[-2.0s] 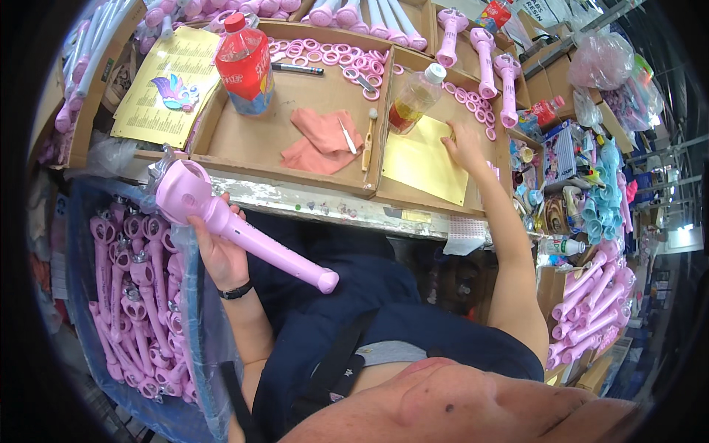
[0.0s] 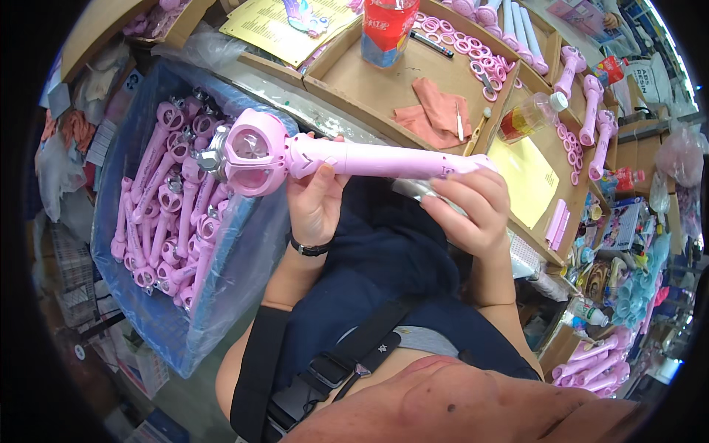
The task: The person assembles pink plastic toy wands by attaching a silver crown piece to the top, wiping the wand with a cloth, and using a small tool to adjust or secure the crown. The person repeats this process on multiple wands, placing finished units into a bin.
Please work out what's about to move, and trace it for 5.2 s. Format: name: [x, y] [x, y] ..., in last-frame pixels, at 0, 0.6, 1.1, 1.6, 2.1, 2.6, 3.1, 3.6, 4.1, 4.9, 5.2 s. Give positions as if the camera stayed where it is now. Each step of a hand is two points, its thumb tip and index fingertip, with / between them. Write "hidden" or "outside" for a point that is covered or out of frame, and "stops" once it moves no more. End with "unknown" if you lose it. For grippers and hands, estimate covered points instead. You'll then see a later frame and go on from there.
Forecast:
pink toy wand with silver crown: [343, 158] [348, 160] [347, 161] [348, 160] [347, 161] [349, 160] [349, 161] [321, 121] [382, 68] [416, 84] [618, 66]
clear printed label sticker: hidden [415, 163] [410, 162] [409, 162] [410, 162] [411, 161] [409, 162] [385, 173] [391, 145] hidden hidden
right hand: [437, 199]/[439, 199] [437, 159]/[440, 154] [433, 156]/[434, 154] [430, 156]/[433, 153] [430, 156]/[433, 155] [431, 156]/[434, 155] [421, 159]/[433, 154] [412, 212]/[419, 174] [367, 202]/[387, 173] [416, 230]/[426, 195] [596, 117]/[589, 116]

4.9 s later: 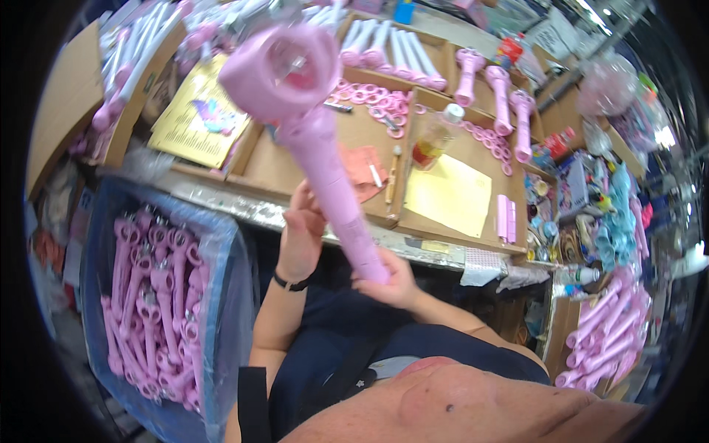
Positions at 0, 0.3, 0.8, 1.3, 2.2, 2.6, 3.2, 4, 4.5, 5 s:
pink toy wand with silver crown: [318, 155] [506, 47] [493, 62] [483, 74] [483, 74] [483, 74] [483, 74] hidden hidden hidden
pink toy wand with silver crown: hidden hidden [192, 374] [203, 363] [234, 252] [337, 221] [356, 232] [348, 170] [246, 234] [220, 244]
salmon-colored cloth: [361, 172] [361, 172] [361, 172] [361, 172] [367, 125] [364, 152] [354, 188] [337, 269] [327, 286] [328, 288]
left hand: [305, 208]/[322, 175] [311, 244]/[310, 233] [235, 345]/[229, 340] [211, 380]/[203, 377] [263, 318]/[250, 294] [358, 244]/[353, 236] [364, 279]/[379, 259] [292, 241]/[302, 224] [243, 225]/[252, 202] [193, 245]/[216, 196]
right hand: [362, 282]/[361, 249] [500, 106]/[494, 108] [483, 81]/[480, 86] [512, 117]/[516, 111] [383, 101]/[377, 103] [365, 170]/[360, 170] [385, 176]/[345, 150] [324, 280]/[320, 260] [323, 303]/[320, 282] [337, 281]/[307, 281]

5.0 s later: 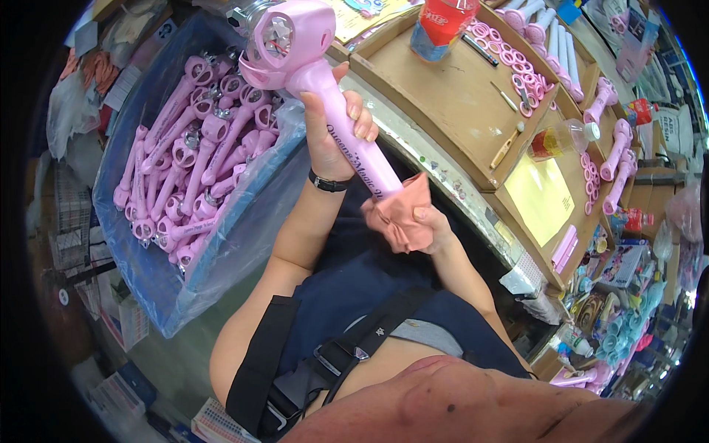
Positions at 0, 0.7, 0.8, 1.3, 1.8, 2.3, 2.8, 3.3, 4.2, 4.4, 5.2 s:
pink toy wand with silver crown: [330, 111] [326, 122] [328, 114] [347, 133] [385, 170] [389, 172] [402, 187] [395, 181] [368, 177] [366, 169] [343, 148]
salmon-colored cloth: [400, 214] [411, 213] [411, 220] [464, 187] [439, 137] [427, 157] [468, 170] [432, 217] [477, 154] [495, 99] [472, 89]
small white-handled tool: [505, 97] [505, 97] [505, 97] [505, 97] [505, 97] [505, 97] [505, 97] [505, 97] [505, 97] [505, 97] [476, 125]
left hand: [291, 99]/[342, 63] [272, 96]/[321, 71] [278, 93]/[332, 70] [330, 89]/[359, 92] [408, 181]/[386, 144] [411, 194]/[397, 150] [422, 207]/[403, 157] [416, 196]/[419, 164] [347, 141]/[404, 169] [345, 130]/[404, 162] [313, 93]/[389, 127]
right hand: [418, 212]/[381, 195] [425, 192]/[392, 189] [422, 196]/[388, 196] [458, 181]/[452, 162] [461, 126]/[440, 99] [452, 136]/[445, 108] [455, 140]/[447, 113] [396, 175]/[428, 139] [470, 154]/[481, 131] [475, 106]/[493, 87] [502, 95]/[505, 95]

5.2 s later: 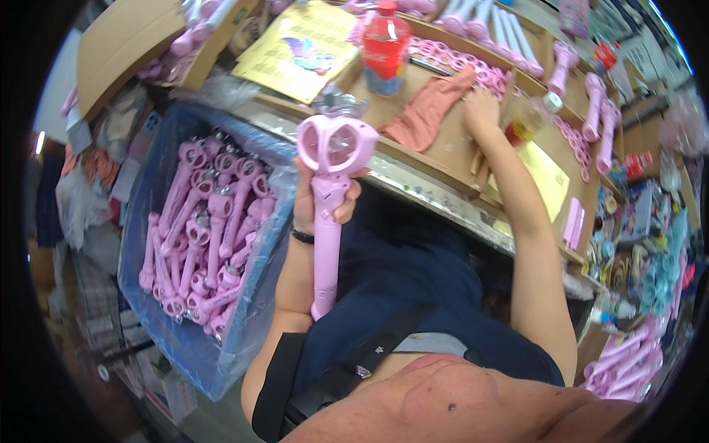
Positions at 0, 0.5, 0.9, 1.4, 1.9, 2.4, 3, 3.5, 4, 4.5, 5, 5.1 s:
pink toy wand with silver crown: [329, 199] [342, 205] [343, 202] [348, 203] [351, 205] [350, 204] [350, 205] [352, 207] [349, 207] [349, 205] [353, 207] [354, 206]
small white-handled tool: [437, 144] [407, 184] [381, 183] [386, 183] [386, 181] [389, 179] [391, 183] [395, 186] stops
left hand: [290, 159]/[364, 170] [315, 159]/[358, 151] [317, 163]/[352, 164] [326, 162]/[359, 167] [334, 166]/[358, 168] [340, 168]/[353, 165] [351, 176]/[350, 162] [352, 177]/[352, 165] [352, 181]/[350, 165] [356, 188]/[345, 166] [362, 190]/[349, 164] [365, 192]/[347, 163]
right hand: [465, 101]/[468, 100] [419, 186]/[420, 174] [398, 199]/[395, 187] [405, 200]/[401, 188] [401, 191]/[400, 179] [396, 185]/[403, 182] [397, 192]/[397, 191] [397, 190]/[402, 183] [397, 192]/[402, 187] [402, 186]/[398, 195] stops

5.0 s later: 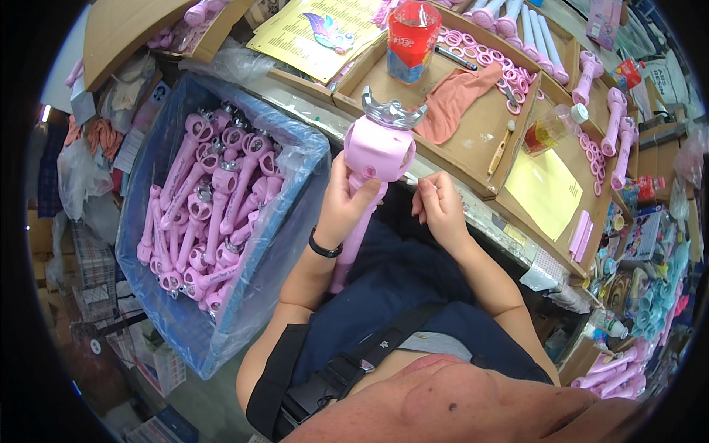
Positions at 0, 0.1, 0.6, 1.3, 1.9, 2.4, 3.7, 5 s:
left hand: [377, 180]/[364, 151] [379, 182]/[363, 149] [368, 173]/[363, 150] [356, 164]/[366, 157] [368, 176]/[364, 156] [375, 184]/[363, 156] [369, 180]/[367, 163] [367, 178]/[361, 158]
right hand: [420, 182]/[419, 186] [419, 182]/[417, 191] [414, 185]/[417, 185] [407, 188]/[413, 180] [407, 189]/[410, 190] [410, 196]/[410, 192] stops

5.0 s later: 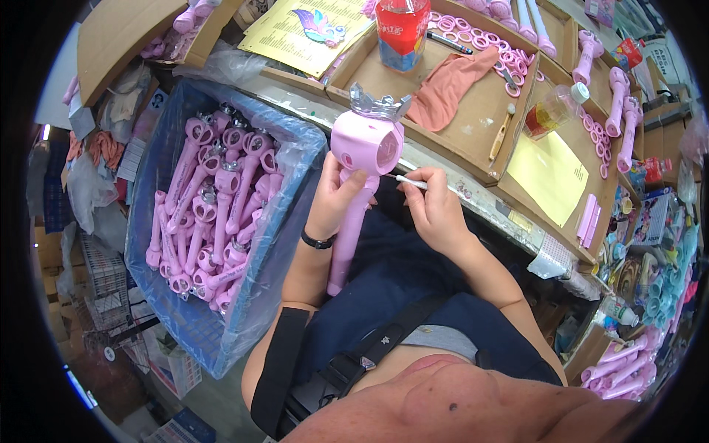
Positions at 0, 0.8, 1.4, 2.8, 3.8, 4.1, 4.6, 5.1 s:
pink toy wand with silver crown: [357, 193] [356, 192] [342, 174] [352, 200] [357, 196] [358, 192] [353, 181] [375, 197]
small white-handled tool: [408, 181] [409, 182] [415, 175] [373, 204] [393, 187] [388, 182] [405, 180] hidden
left hand: [363, 170]/[357, 150] [366, 177]/[355, 156] [322, 178]/[337, 137] [310, 223]/[355, 146] [350, 216]/[358, 160] [359, 212]/[362, 160] [375, 205]/[347, 147] [376, 230]/[366, 163]
right hand: [405, 185]/[413, 177] [408, 182]/[411, 181] [413, 185]/[420, 172] [390, 220]/[389, 204] [393, 199]/[405, 186] [396, 194]/[413, 185] [402, 182]/[406, 183] [410, 212]/[410, 227]

